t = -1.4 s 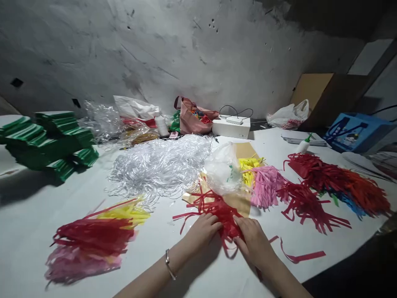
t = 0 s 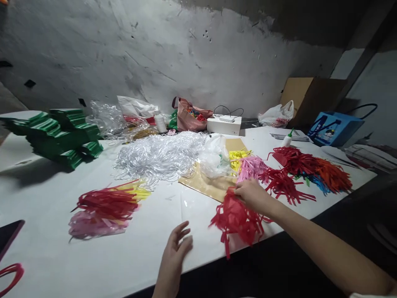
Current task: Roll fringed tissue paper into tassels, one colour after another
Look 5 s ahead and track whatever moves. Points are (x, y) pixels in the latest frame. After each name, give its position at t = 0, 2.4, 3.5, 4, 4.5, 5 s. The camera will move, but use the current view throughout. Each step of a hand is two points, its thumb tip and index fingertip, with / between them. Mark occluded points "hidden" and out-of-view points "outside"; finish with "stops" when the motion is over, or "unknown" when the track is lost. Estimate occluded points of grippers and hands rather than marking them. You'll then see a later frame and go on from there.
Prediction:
red fringed tissue paper: (236, 218) (219, 231) (206, 239) (203, 238) (202, 228) (206, 225)
left hand: (193, 236)/(189, 225) (209, 245)/(222, 250) (192, 238)/(203, 235) (187, 241)/(195, 225) (188, 219)/(189, 226) (193, 221)/(200, 214)
right hand: (230, 202)/(235, 212) (230, 204)/(216, 197) (212, 236)/(202, 229) (215, 233)/(205, 229) (209, 214)/(207, 215) (209, 212)/(207, 220)

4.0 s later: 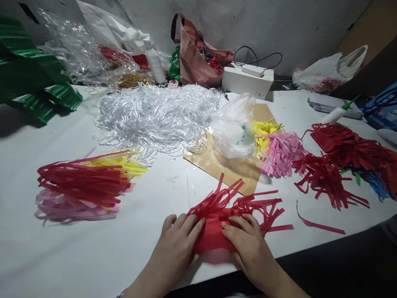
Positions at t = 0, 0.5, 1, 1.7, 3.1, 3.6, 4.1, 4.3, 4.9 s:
red fringed tissue paper: (214, 230) (213, 216) (218, 214) (217, 215) (217, 228) (216, 231) (217, 231) (218, 232) (214, 236)
left hand: (195, 240)/(206, 221) (197, 213)/(197, 220) (205, 225)/(215, 216) (204, 226)/(212, 221) (195, 231)/(206, 230) (193, 232)/(207, 230) (192, 233)/(207, 230) (191, 233)/(206, 231) (199, 248)/(208, 246)
right hand: (235, 240)/(221, 234) (227, 214)/(223, 213) (226, 209)/(223, 217) (225, 226)/(217, 219) (233, 242)/(231, 227) (229, 253)/(230, 238) (228, 255)/(232, 236) (231, 244)/(235, 225) (222, 250)/(222, 238)

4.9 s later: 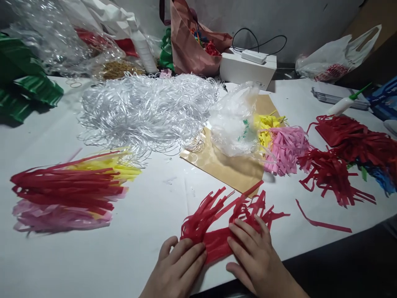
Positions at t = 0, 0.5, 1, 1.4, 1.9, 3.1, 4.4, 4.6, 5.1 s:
red fringed tissue paper: (217, 243) (218, 244) (215, 239) (216, 237) (215, 245) (222, 248) (221, 249) (220, 247) outside
left hand: (200, 260)/(210, 254) (201, 260)/(210, 256) (193, 245)/(198, 249) (193, 237)/(195, 246) (207, 258)/(216, 250) (205, 256)/(213, 257) (212, 252)/(220, 253) (217, 245)/(218, 252) outside/(201, 266)
right hand: (226, 258)/(226, 244) (233, 253)/(232, 239) (234, 228)/(233, 235) (235, 228)/(231, 227) (219, 251)/(216, 253) (240, 239)/(231, 244) (234, 249)/(226, 254) (230, 247)/(222, 250) (277, 283)/(248, 275)

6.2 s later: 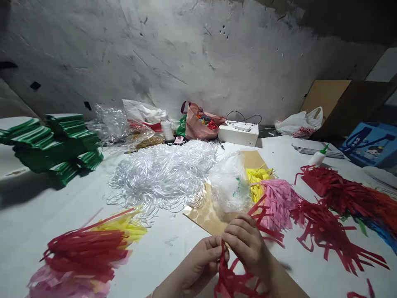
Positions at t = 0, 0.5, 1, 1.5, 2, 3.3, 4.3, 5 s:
red fringed tissue paper: (227, 265) (227, 258) (246, 237) (259, 245) (259, 235) (238, 258) (240, 254) (239, 252)
left hand: (225, 246)/(224, 254) (221, 239)/(219, 243) (217, 237)/(218, 242) (239, 186)/(238, 186) (240, 189)/(237, 185) (202, 261)/(202, 260) (208, 273)/(204, 278) (207, 272)/(204, 278)
right hand: (232, 239)/(221, 240) (221, 238)/(216, 239) (221, 237)/(219, 235) (232, 256)/(224, 254) (226, 252)/(221, 248) (209, 264)/(208, 277) (211, 274)/(213, 286) (212, 273)/(212, 284)

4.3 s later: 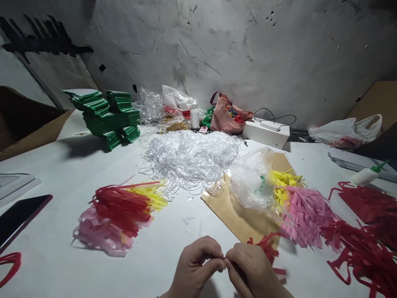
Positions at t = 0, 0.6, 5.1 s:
right hand: (228, 262)/(229, 275) (230, 261)/(229, 272) outside

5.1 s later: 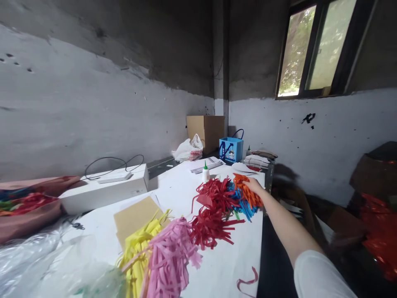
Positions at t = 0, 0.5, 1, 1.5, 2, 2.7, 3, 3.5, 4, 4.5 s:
stack of orange fringed tissue paper: (247, 190) (222, 261) hidden hidden hidden hidden hidden hidden hidden hidden

